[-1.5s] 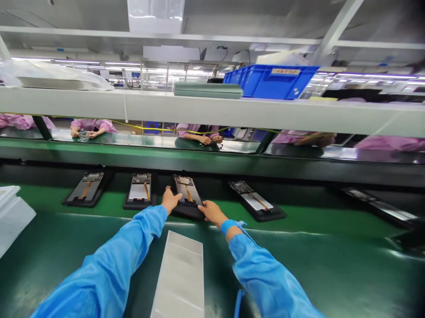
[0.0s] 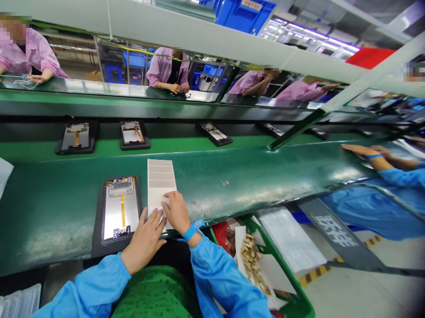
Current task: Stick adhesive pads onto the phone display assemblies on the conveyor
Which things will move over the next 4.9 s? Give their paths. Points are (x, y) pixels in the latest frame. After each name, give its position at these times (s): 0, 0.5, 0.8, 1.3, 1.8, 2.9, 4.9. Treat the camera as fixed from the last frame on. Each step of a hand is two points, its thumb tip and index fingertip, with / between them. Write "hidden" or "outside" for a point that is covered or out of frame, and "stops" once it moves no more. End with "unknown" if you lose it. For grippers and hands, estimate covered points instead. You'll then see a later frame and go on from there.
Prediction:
small gray adhesive pad: hidden hidden hidden (164, 202) (157, 197) (117, 192) hidden
left hand: (165, 239)/(169, 219) (165, 238)/(169, 219) (166, 239)/(168, 218) (166, 240)/(168, 219) (161, 238)/(166, 220) (108, 210)/(118, 197) outside
right hand: (165, 203)/(163, 197) (165, 203)/(163, 196) (166, 204)/(162, 199) (164, 204)/(160, 199) (158, 194)/(163, 192) (120, 191)/(120, 188) (140, 213)/(131, 207)

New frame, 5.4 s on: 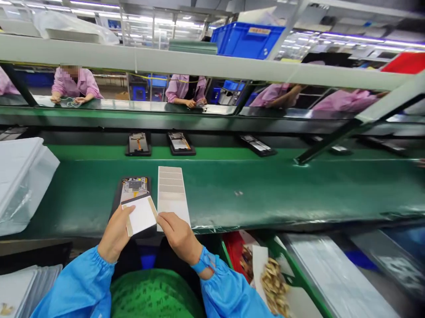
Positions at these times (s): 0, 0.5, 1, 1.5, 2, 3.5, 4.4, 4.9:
flat white battery with black edge: (140, 215) (151, 215) (151, 211) (150, 211) (156, 211) (146, 222) (96, 219) (126, 207)
tan adhesive liner strip: (153, 208) (164, 211) (164, 208) (162, 206) (160, 209) hidden hidden hidden
left hand: (137, 207)/(136, 199) (150, 206)/(151, 195) (150, 202)/(150, 192) (151, 203)/(151, 192) (151, 199)/(152, 190) (133, 219)/(134, 204) (87, 213)/(87, 205) (122, 201)/(122, 195)
right hand: (164, 224)/(155, 218) (170, 225)/(166, 228) (183, 213)/(182, 215) (170, 220)/(166, 224) (173, 220)/(165, 216) (149, 241)/(146, 216) (130, 220)/(130, 205) (137, 191)/(137, 190)

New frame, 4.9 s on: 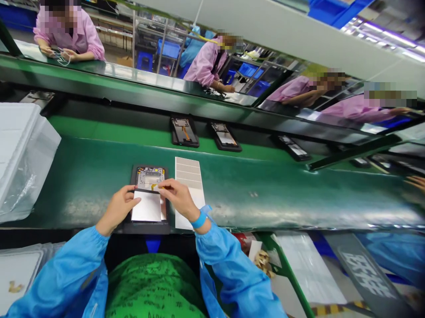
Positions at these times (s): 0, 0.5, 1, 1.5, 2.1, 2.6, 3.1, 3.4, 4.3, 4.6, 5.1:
phone display assembly on black tray: (149, 196) (149, 196) (149, 196) (149, 196) (149, 196) (151, 198) (148, 158) (151, 129) (163, 124) stops
phone display assembly on black tray: (184, 132) (184, 132) (184, 132) (184, 132) (184, 132) (184, 132) (184, 132) (184, 132) (175, 179) (149, 202) (145, 203)
flat white battery with black edge: (147, 206) (154, 199) (154, 199) (154, 200) (153, 200) (152, 202) (148, 158) (151, 128) (163, 125) stops
left hand: (142, 199)/(138, 189) (147, 194)/(138, 187) (149, 193)/(141, 185) (147, 194)/(141, 186) (144, 195)/(141, 188) (140, 194)/(132, 182) (145, 157)/(130, 145) (157, 120)/(145, 113) (160, 182)/(153, 170) (146, 218)/(142, 200) (183, 227)/(192, 218)
right hand: (161, 190)/(159, 187) (169, 212)/(166, 202) (166, 214)/(163, 202) (166, 213)/(161, 202) (166, 213)/(161, 204) (168, 216)/(161, 203) (203, 185)/(200, 172) (227, 149)/(230, 144) (188, 199)/(187, 195) (202, 220)/(198, 213) (189, 205)/(186, 200)

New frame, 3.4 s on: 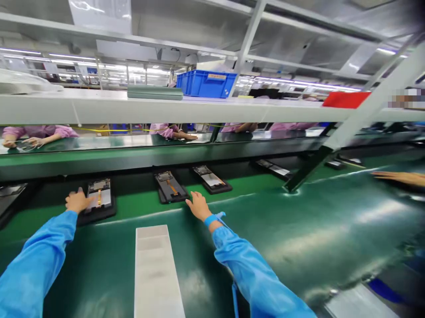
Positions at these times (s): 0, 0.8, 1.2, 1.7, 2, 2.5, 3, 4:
phone display assembly on black tray: (98, 200) (84, 207) stops
phone display assembly on black tray: (170, 186) (113, 272) outside outside stops
white sheet of adhesive pads: (156, 274) (156, 274) (151, 284) (153, 286) (152, 287) (152, 289) (150, 293) (148, 290)
flat white battery with black edge: (99, 199) (84, 208) stops
small gray adhesive pad: hidden hidden hidden hidden hidden outside outside (60, 311)
left hand: (102, 190)/(90, 184) (78, 301)/(76, 276) outside outside outside outside outside outside
right hand: (188, 199)/(191, 192) (130, 316)/(133, 305) outside (147, 317)/(141, 308) outside/(143, 316) outside/(142, 308) (148, 317)/(149, 317) (66, 305)/(70, 301)

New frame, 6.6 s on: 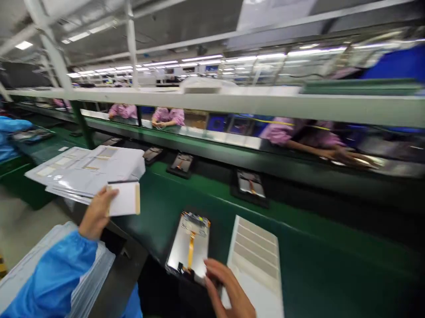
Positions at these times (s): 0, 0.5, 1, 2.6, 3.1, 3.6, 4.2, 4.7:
flat white battery with black edge: (124, 199) (219, 272) (228, 291) outside (222, 310) (184, 274) (167, 254) (191, 248)
tan adhesive liner strip: (137, 199) (239, 283) (305, 296) hidden hidden hidden hidden hidden
left hand: (119, 188)/(118, 184) (216, 256)/(215, 248) (228, 269)/(229, 258) unknown

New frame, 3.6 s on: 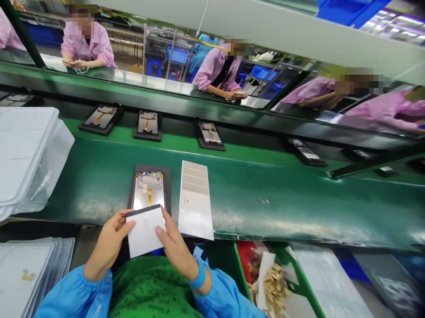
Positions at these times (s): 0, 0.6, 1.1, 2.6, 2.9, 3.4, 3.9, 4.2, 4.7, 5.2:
phone display assembly on black tray: (149, 194) (149, 194) (149, 194) (149, 194) (149, 194) (149, 194) (149, 194) (149, 201) (197, 155) (226, 137)
flat white battery with black edge: (146, 231) (127, 221) (149, 204) (148, 205) (148, 204) (148, 205) (148, 208) (149, 209) (199, 158) (229, 139)
left hand: (133, 218)/(132, 206) (122, 211)/(116, 205) (145, 194)/(137, 189) (140, 195)/(137, 192) (140, 196)/(137, 192) (140, 196)/(138, 193) (137, 197)/(128, 186) (137, 199)/(130, 188) (187, 151)/(179, 144) (226, 135)/(224, 128)
right hand: (159, 227)/(160, 206) (153, 216)/(149, 213) (161, 215)/(160, 200) (158, 220)/(154, 210) (157, 220)/(154, 211) (159, 221)/(154, 212) (167, 215)/(167, 200) (166, 217)/(166, 200) (231, 188)/(228, 177) (264, 158)/(264, 154)

